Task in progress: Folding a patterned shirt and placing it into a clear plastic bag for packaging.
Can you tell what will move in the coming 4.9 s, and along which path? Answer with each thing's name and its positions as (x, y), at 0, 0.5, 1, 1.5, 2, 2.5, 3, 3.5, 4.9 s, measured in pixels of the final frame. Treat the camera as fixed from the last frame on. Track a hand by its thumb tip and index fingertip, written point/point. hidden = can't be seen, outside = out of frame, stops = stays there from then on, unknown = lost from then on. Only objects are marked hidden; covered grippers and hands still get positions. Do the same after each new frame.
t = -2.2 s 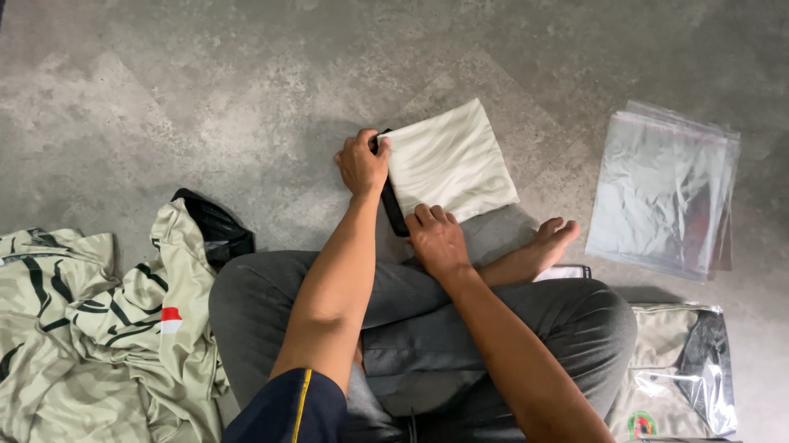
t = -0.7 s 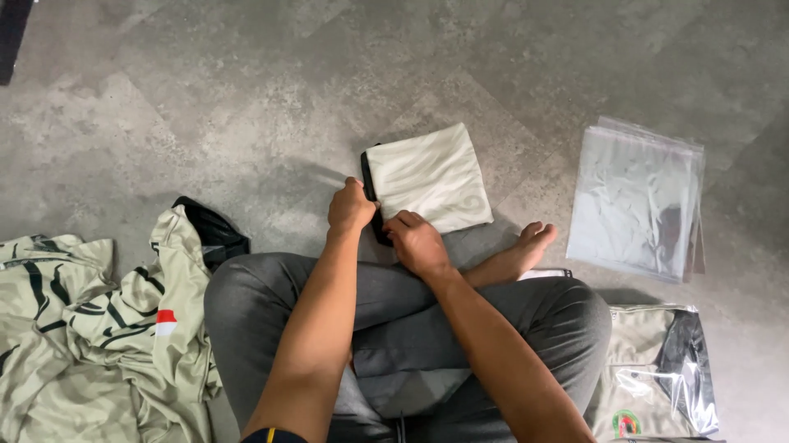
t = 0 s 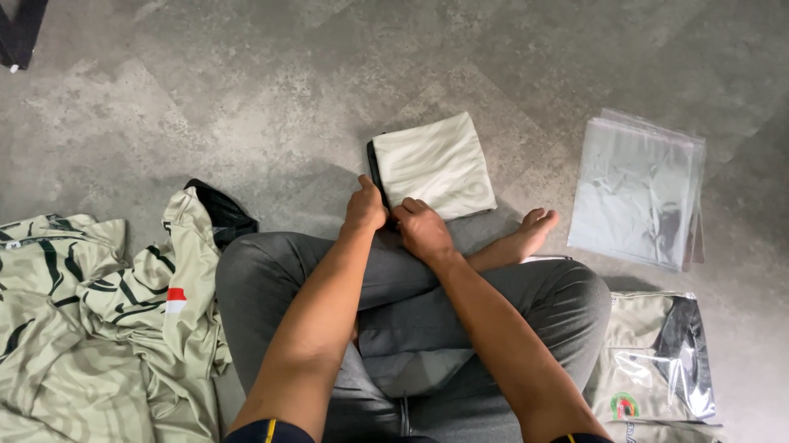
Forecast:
folded beige patterned polo shirt with black collar: (432, 170) (429, 169) (414, 177) (396, 170) (394, 165) (393, 163) (387, 166) (396, 165) (400, 157)
left hand: (377, 208)/(359, 182) (391, 203)/(367, 183) (373, 201)/(363, 186) (377, 218)/(357, 214) (378, 218)/(363, 207) (377, 216)/(364, 203) (357, 210)/(356, 211) (374, 218)/(362, 209) (463, 113)/(449, 85)
right hand: (398, 222)/(397, 219) (432, 206)/(423, 197) (441, 227)/(442, 200) (456, 205)/(461, 179) (448, 207)/(460, 186) (447, 195)/(449, 167) (393, 191)/(396, 161) (399, 198)/(419, 155) (406, 188)/(428, 147)

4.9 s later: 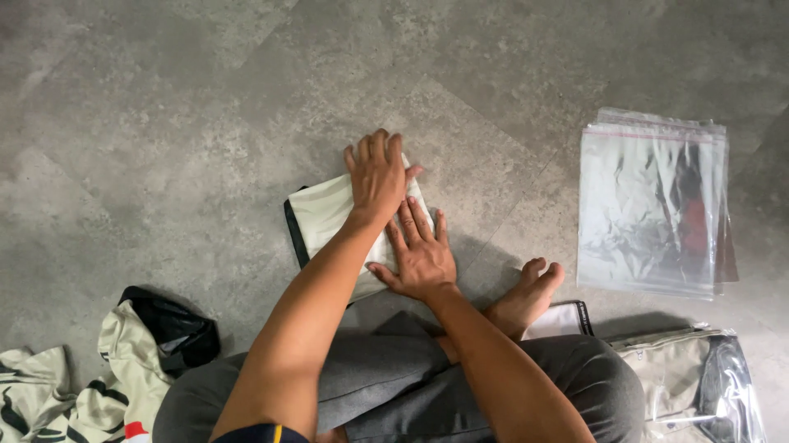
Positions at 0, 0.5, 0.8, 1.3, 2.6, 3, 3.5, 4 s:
folded beige patterned polo shirt with black collar: (357, 231) (356, 237) (361, 237) (364, 238) (371, 234) (368, 237) (384, 242) (376, 237)
left hand: (420, 164)/(397, 137) (416, 218)/(398, 169) (364, 262)/(345, 206) (345, 283)/(299, 241) (353, 267)/(306, 229) (325, 289)/(309, 236) (318, 246)/(317, 243) (331, 249)/(306, 237)
right hand: (371, 268)/(387, 214) (371, 273)/(384, 217) (370, 276)/(382, 219) (373, 281)/(383, 225) (394, 263)/(380, 246) (400, 246)/(406, 249) (425, 228)/(427, 220) (417, 240)/(436, 218)

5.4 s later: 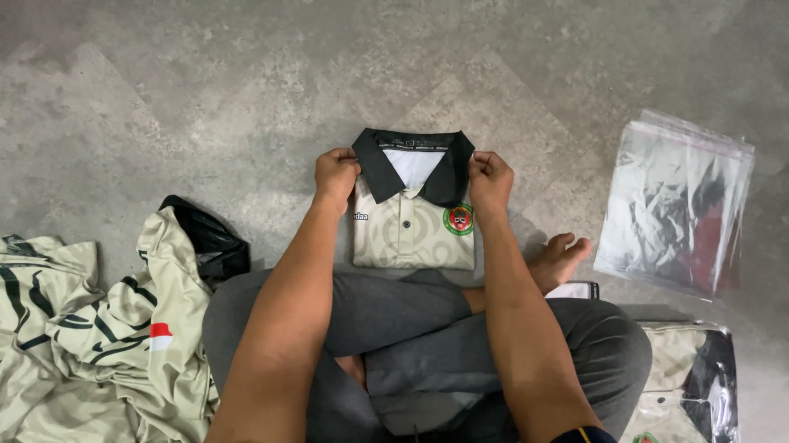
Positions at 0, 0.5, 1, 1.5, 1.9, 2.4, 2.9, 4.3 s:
folded beige patterned polo shirt with black collar: (413, 202) (411, 201) (415, 197) (419, 197) (420, 204) (425, 199) (426, 206) (422, 223)
left hand: (357, 167)/(360, 157) (351, 164)/(352, 147) (351, 147)/(346, 156) (371, 190)/(354, 180) (377, 249)/(359, 221) (372, 257)/(349, 216) (398, 243)/(390, 241) (413, 222)/(398, 192)
right hand: (472, 162)/(470, 155) (476, 163)/(485, 136) (478, 158)/(487, 154) (468, 194)/(474, 191) (465, 221)/(474, 217) (472, 241)/(485, 217) (423, 235)/(445, 187) (418, 230)/(445, 195)

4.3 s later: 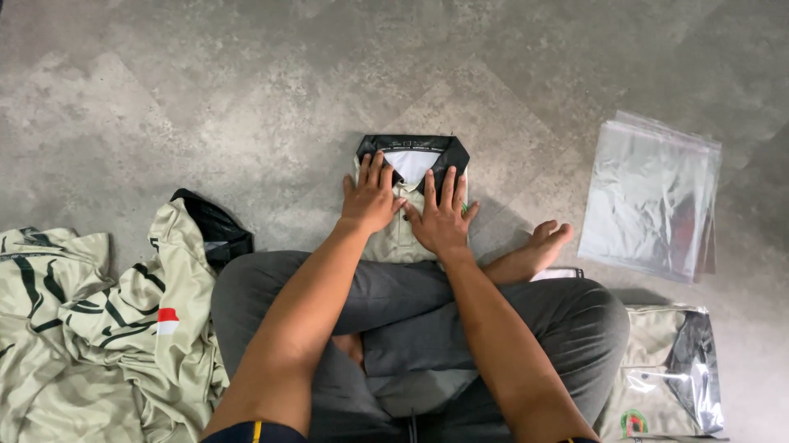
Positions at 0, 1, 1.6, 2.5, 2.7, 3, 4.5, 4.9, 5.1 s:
folded beige patterned polo shirt with black collar: (411, 199) (402, 185) stops
clear plastic bag: (647, 201) (647, 201) (651, 191) (640, 195) (637, 196) (640, 195) (605, 197) (588, 182) (541, 156)
left hand: (402, 199)/(389, 172) (481, 266)/(487, 238) (512, 267)/(482, 265) (589, 237)/(579, 217) (601, 235)/(575, 211) (586, 240)/(561, 204) (603, 188)/(581, 198) (603, 199)/(598, 185) (549, 167)/(543, 160)
right hand: (407, 206)/(431, 174) (628, 217)/(660, 193) (622, 261)/(636, 256) (636, 256)/(644, 258) (641, 256)/(648, 258) (639, 259)/(645, 260) (658, 266)/(657, 265) (656, 256)/(660, 259) (633, 242)/(638, 245)

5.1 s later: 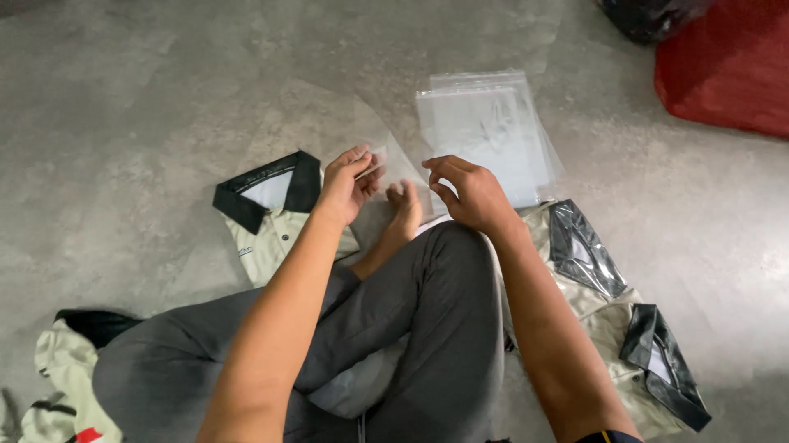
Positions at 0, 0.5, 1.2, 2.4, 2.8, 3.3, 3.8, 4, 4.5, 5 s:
clear plastic bag: (357, 148) (277, 206) (250, 241) (234, 219) (223, 215) (230, 214) (238, 218) (228, 213) (232, 207) (252, 219)
left hand: (367, 154)/(364, 149) (260, 219)/(246, 204) (222, 261)/(226, 251) (271, 260)/(256, 240) (259, 248)/(249, 240) (221, 241)/(215, 239) (215, 258)/(207, 243) (217, 242)/(218, 240) (218, 232)/(208, 228) (216, 248)/(197, 230)
right hand: (435, 186)/(437, 187) (272, 278)/(271, 265) (293, 191)/(303, 147) (276, 220)/(287, 218) (262, 232)/(272, 228) (270, 225)/(287, 225) (298, 222)/(315, 195) (274, 220)/(289, 198) (278, 195)/(265, 208) (295, 210)/(282, 168)

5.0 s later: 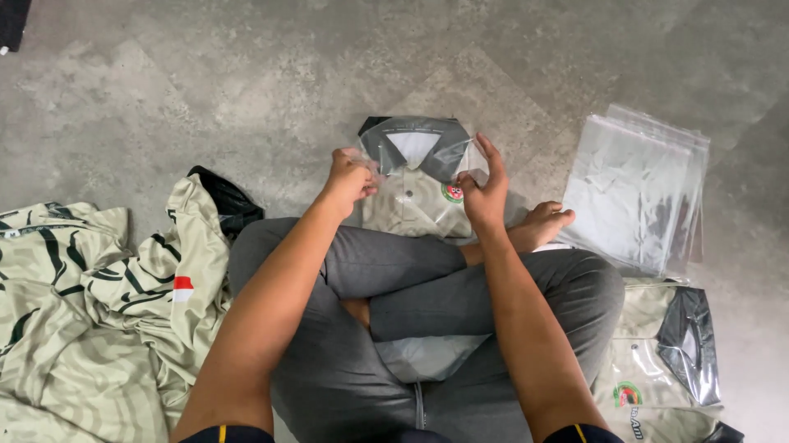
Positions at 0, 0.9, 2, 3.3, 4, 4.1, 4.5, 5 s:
folded beige patterned polo shirt with black collar: (414, 176) (414, 176) (414, 176) (451, 152) (444, 156) (444, 165) (442, 171) (440, 180)
clear plastic bag: (417, 166) (410, 171) (380, 134) (291, 170) (295, 179) (303, 177) (303, 172) (298, 172)
left hand: (366, 177)/(354, 153) (397, 218)/(412, 196) (370, 183)/(375, 179) (336, 173)/(328, 154) (366, 186)/(381, 158) (374, 187)/(390, 169) (371, 192)/(378, 176) (373, 210)/(365, 196)
right hand: (468, 177)/(482, 133) (454, 187)/(480, 141) (449, 186)/(483, 162) (466, 170)/(466, 183) (420, 207)/(429, 172) (417, 211)/(428, 181) (444, 169)/(456, 143) (461, 164)/(476, 147)

